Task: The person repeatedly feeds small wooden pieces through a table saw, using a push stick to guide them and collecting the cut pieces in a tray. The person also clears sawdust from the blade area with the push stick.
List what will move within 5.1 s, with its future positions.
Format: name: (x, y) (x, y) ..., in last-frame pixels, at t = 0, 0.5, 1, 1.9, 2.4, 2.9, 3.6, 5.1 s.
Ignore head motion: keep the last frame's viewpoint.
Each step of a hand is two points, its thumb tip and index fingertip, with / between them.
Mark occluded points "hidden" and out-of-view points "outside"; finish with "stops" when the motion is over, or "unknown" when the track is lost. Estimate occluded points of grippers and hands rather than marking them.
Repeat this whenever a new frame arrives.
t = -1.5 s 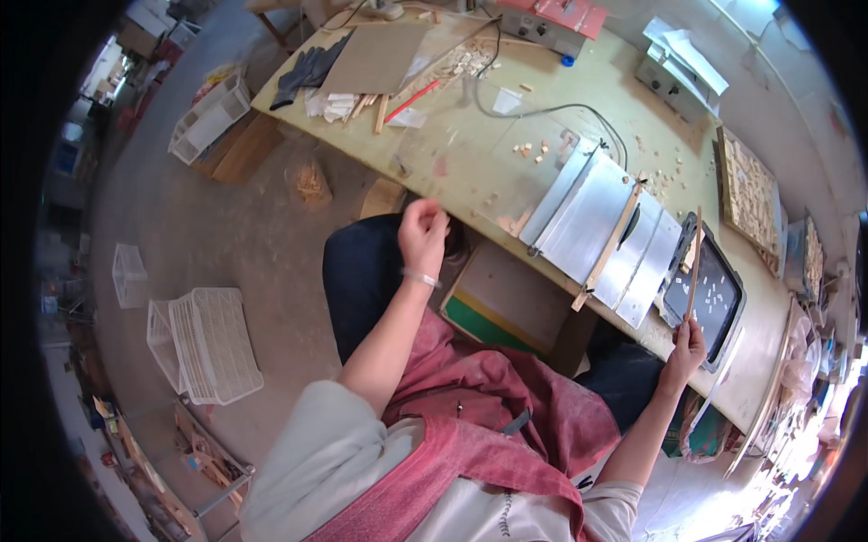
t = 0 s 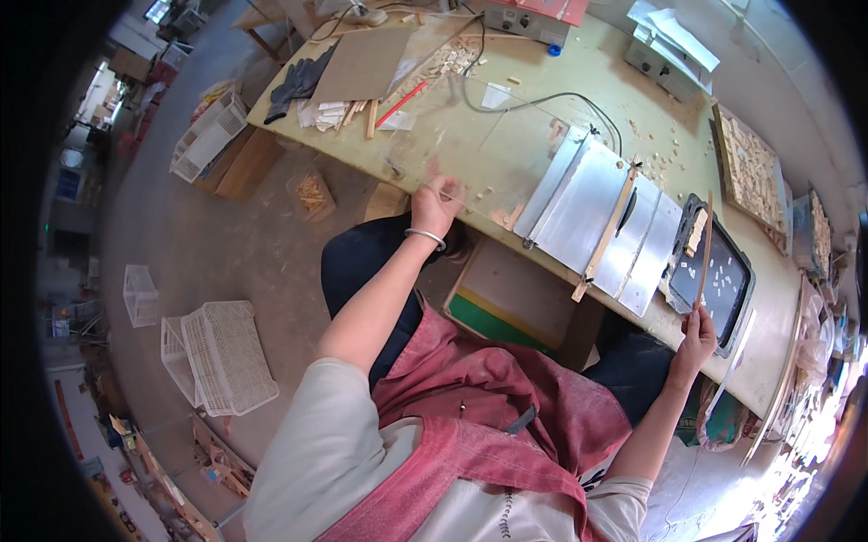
thin wooden push stick: (707, 251) (709, 252) (717, 274) (731, 297) (726, 305) stops
bunch of small wooden pieces: (693, 245) (693, 245) (693, 245) (693, 245) (693, 245) (692, 242) (701, 252) (608, 265)
left hand: (461, 191)/(456, 182) (448, 192)/(448, 182) (354, 121)/(351, 119) (344, 148)/(339, 133) (371, 183)/(365, 163) (368, 183)/(361, 161) (373, 184)/(364, 162) (587, 272)/(604, 246)
right hand: (695, 312)/(695, 302) (696, 312)/(696, 302) (704, 326)/(704, 317) (708, 341)/(708, 338) (710, 311)/(721, 302) (682, 255)/(693, 238) (690, 267)/(705, 254) (576, 304)/(621, 258)

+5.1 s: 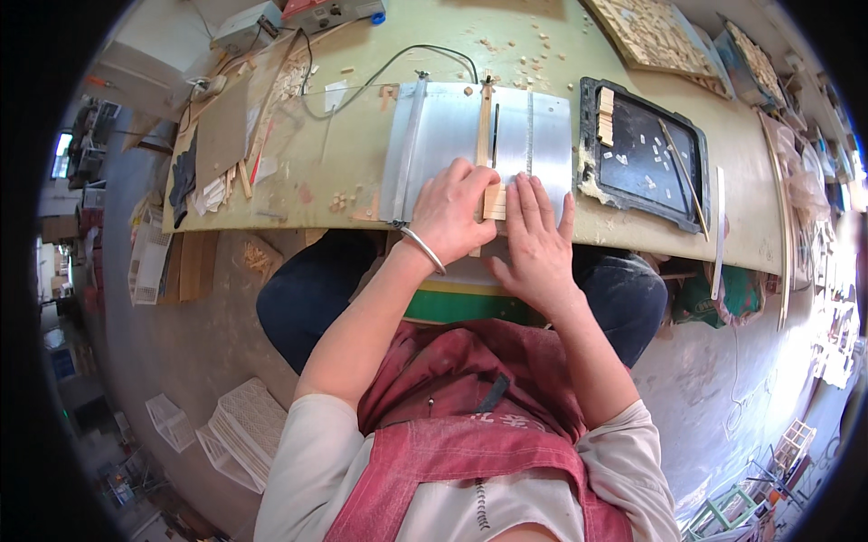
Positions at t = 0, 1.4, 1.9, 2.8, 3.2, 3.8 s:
left hand: (485, 218)/(490, 182) (428, 237)/(412, 224) (428, 239)/(411, 221) (419, 241)/(413, 235) (458, 213)/(482, 199) (467, 208)/(478, 182)
right hand: (495, 253)/(515, 185) (506, 217)/(506, 206) unknown

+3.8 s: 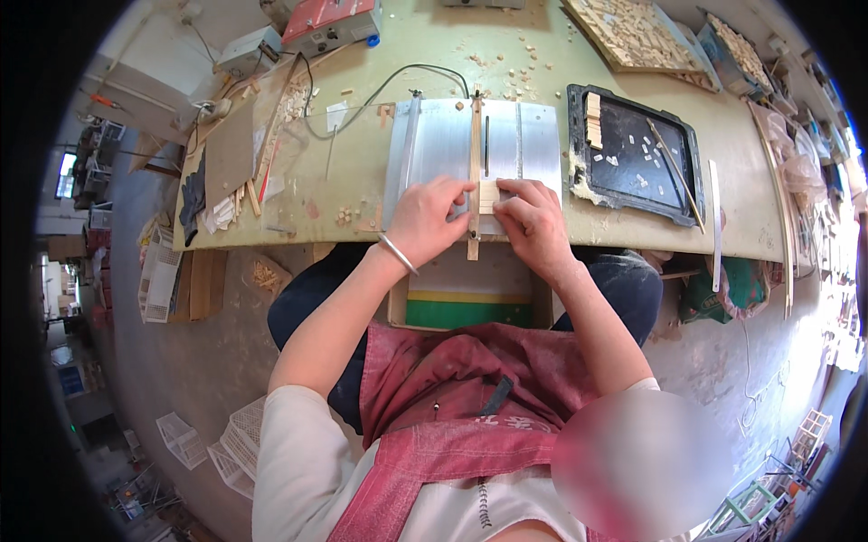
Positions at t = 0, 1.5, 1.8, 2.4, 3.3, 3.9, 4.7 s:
bunch of small wooden pieces: (488, 198) (490, 158) (489, 152) (493, 171) (485, 193) (487, 181) (487, 162)
left hand: (465, 216)/(475, 190) (480, 179)/(478, 152) (480, 171)/(478, 143) (480, 217)/(477, 186) (479, 212)/(477, 179) (479, 201)/(477, 170) (478, 182)/(474, 153)
right hand: (502, 214)/(502, 209) (505, 177)/(505, 172) (505, 169)/(505, 165) (507, 187)/(507, 182) (500, 211)/(502, 202) (500, 200)/(498, 195) (500, 181)/(499, 179)

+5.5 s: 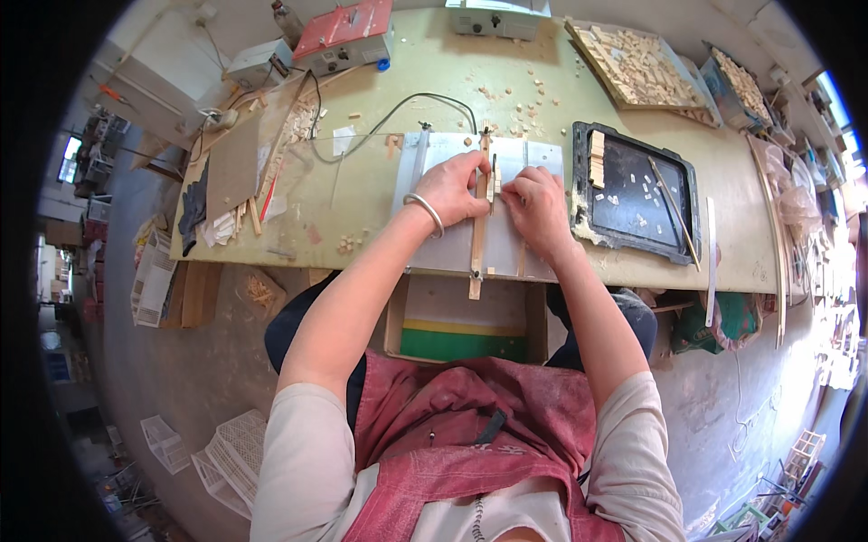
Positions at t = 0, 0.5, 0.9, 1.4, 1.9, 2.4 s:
left hand: (482, 206)/(478, 177) (487, 262)/(484, 242) (481, 293)/(485, 279) (438, 321)/(453, 276) stops
right hand: (506, 197)/(506, 194) (584, 220)/(587, 217) (615, 208)/(616, 201) (599, 192)/(601, 180) stops

